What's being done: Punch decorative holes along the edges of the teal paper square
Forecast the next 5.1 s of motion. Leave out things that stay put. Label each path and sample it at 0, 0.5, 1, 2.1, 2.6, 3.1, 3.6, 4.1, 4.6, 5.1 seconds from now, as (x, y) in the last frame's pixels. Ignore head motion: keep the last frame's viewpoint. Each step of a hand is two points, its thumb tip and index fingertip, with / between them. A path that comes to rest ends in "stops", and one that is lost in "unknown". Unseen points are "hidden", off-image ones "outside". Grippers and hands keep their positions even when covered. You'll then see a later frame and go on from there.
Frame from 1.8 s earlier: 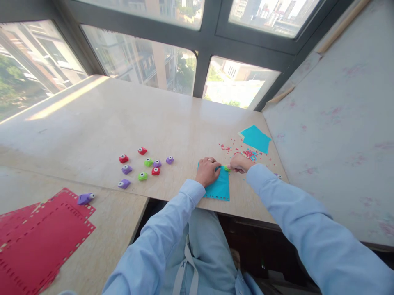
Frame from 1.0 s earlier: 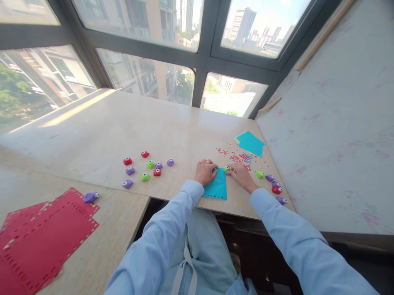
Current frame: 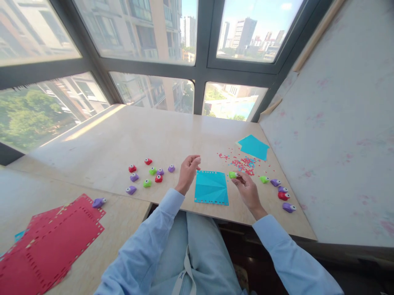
green craft punch: (233, 175) (195, 180) (181, 178) (193, 176) (194, 177) stops
left hand: (200, 159)/(202, 159) (203, 181)/(200, 179) (185, 178)/(181, 173) (192, 177)/(196, 173) (192, 179)/(195, 174) (192, 179)/(195, 174) (193, 179)/(196, 175) (196, 178)/(196, 173) (198, 175)/(189, 181) (200, 176)/(192, 179)
right hand: (232, 178)/(232, 173) (216, 184)/(212, 178) (222, 186)/(218, 180) (211, 174)/(209, 174) (209, 174)/(206, 175) stops

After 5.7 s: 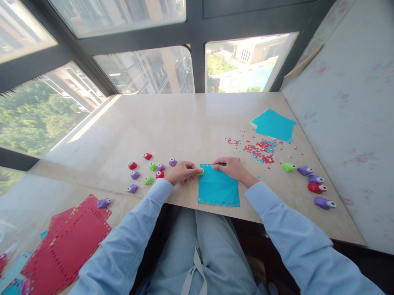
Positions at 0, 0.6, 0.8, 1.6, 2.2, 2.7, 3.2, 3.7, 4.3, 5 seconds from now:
left hand: (205, 170)/(194, 175) (202, 163)/(194, 171) (203, 163)/(193, 171) (205, 169)/(194, 171) (205, 170)/(194, 170) (206, 170)/(197, 169) (208, 170)/(196, 166) (208, 170)/(197, 167) (205, 173)/(201, 169) (203, 171)/(199, 171)
right hand: (213, 166)/(211, 166) (213, 166)/(212, 165) (216, 162)/(216, 159) (232, 184)/(229, 177) (233, 184)/(229, 178) (233, 184)/(230, 179) stops

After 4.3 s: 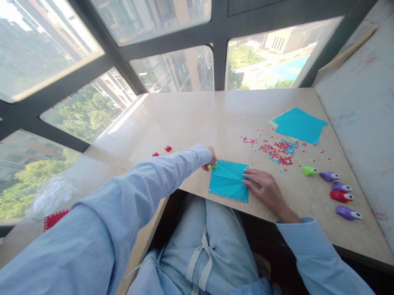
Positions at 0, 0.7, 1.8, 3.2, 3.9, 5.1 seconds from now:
green craft punch: (214, 166) (213, 165) (197, 159) (185, 155) stops
green craft punch: (309, 170) (309, 170) (309, 170) (309, 170) (269, 173) (257, 171)
left hand: (218, 168)/(213, 164) (216, 165)/(212, 165) (197, 156)/(199, 155) (211, 161)/(213, 160) (211, 162)/(214, 161) (238, 166)/(240, 160)
right hand: (245, 181)/(243, 177) (246, 180)/(244, 177) (247, 179)/(244, 177) (277, 177)/(275, 174) (270, 178)/(267, 177) (253, 173)/(257, 169)

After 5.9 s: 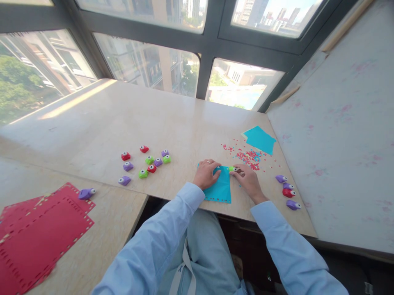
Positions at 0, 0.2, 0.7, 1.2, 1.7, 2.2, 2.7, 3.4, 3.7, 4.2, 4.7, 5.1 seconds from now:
green craft punch: (232, 170) (232, 169) (231, 171) (229, 170) (254, 176) (268, 181) stops
purple craft punch: (281, 179) (281, 179) (281, 179) (281, 179) (281, 179) (281, 179) (277, 175) (232, 171) stops
right hand: (231, 170)/(232, 167) (231, 170)/(232, 166) (230, 172)/(231, 169) (228, 172)/(229, 169) (253, 176)/(254, 174) (287, 179)/(290, 174) (278, 173)/(278, 176) (232, 169)/(235, 171) (234, 172)/(230, 168) (230, 171)/(227, 169) stops

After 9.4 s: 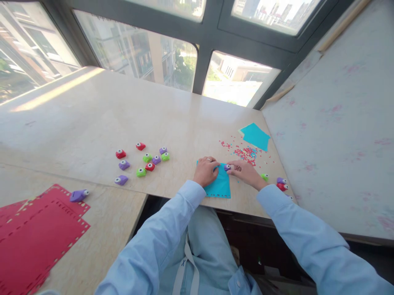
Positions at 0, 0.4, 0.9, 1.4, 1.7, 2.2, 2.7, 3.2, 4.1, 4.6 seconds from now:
purple craft punch: (228, 168) (246, 162) (236, 172) (213, 187) (188, 170) (188, 168) (190, 169) (192, 169) stops
left hand: (217, 168)/(221, 166) (218, 168)/(221, 167) (225, 166)/(226, 161) (217, 188)/(214, 183) (199, 173)/(190, 167) (194, 171)/(191, 165) (192, 168)/(193, 165) (193, 169)/(197, 167) stops
right hand: (228, 171)/(228, 165) (245, 163)/(245, 160) (237, 174)/(234, 169) (218, 189)/(213, 180) (222, 183)/(218, 175) (224, 182)/(220, 176) (210, 168)/(209, 160) (209, 164)/(208, 166) stops

